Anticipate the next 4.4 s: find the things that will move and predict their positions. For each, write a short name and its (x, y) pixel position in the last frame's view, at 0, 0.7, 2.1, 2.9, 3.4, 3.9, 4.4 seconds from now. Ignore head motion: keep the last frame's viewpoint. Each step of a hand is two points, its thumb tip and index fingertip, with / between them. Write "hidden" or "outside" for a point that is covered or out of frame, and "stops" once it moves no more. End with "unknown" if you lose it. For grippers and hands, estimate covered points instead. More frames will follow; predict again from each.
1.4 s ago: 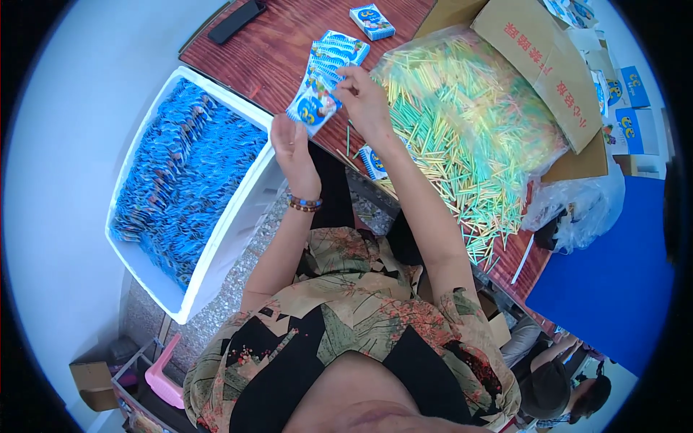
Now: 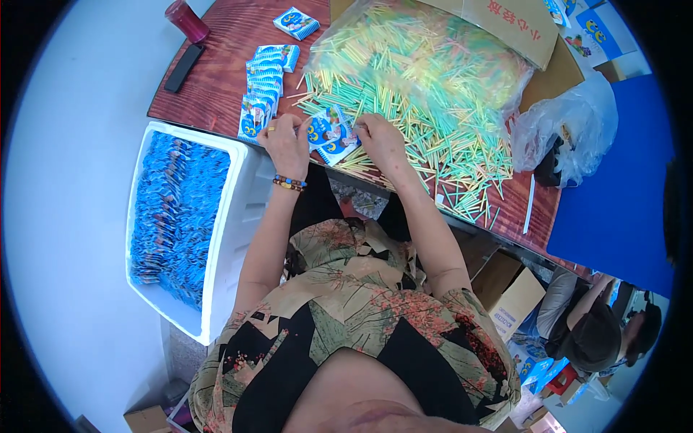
blue and white candy packet: (328, 129) (332, 133) (335, 141) (331, 141) (327, 140) (331, 136) (339, 110)
left hand: (309, 120)/(300, 124) (322, 130)/(323, 126) (316, 136)/(327, 140) (304, 138)/(318, 145) (302, 138)/(316, 144) (305, 133)/(317, 138) (318, 110)/(333, 108)
right hand: (360, 130)/(361, 125) (346, 129)/(347, 129) (376, 136)/(371, 131) (384, 103)/(393, 105) (387, 97)/(393, 96) (392, 106)/(398, 107) (389, 99)/(381, 105)

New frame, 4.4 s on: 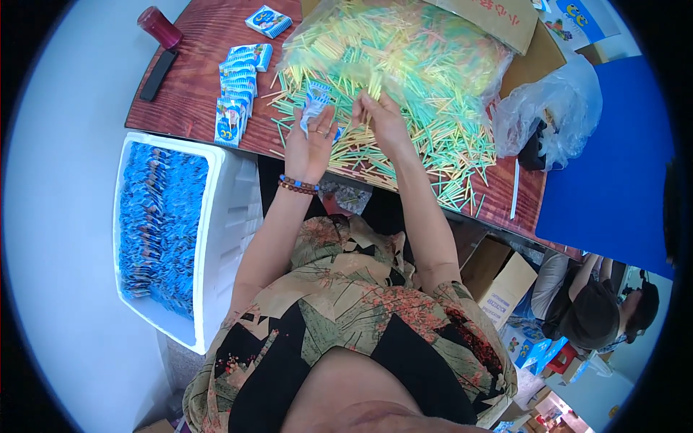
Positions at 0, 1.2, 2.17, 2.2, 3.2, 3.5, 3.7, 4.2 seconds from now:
blue and white candy packet: (314, 107) (346, 80) (332, 112) (331, 113) (330, 100) (319, 92) (313, 85) (283, 99)
bunch of green and yellow candy straws: (372, 93) (356, 129) (388, 84) (383, 85) hidden hidden hidden hidden
left hand: (293, 109)/(309, 105) (315, 75)/(330, 81) (302, 110)/(318, 115) (300, 111)/(317, 115) (306, 101)/(321, 92) (305, 100)/(314, 86) (303, 101)/(305, 86) (283, 106)/(284, 95)
right hand: (365, 93)/(357, 99) (347, 114)/(345, 115) (381, 79)/(372, 74) (379, 79)/(371, 74) (359, 84)/(343, 69) (338, 87)/(335, 68) (326, 84)/(318, 77) (296, 87)/(290, 87)

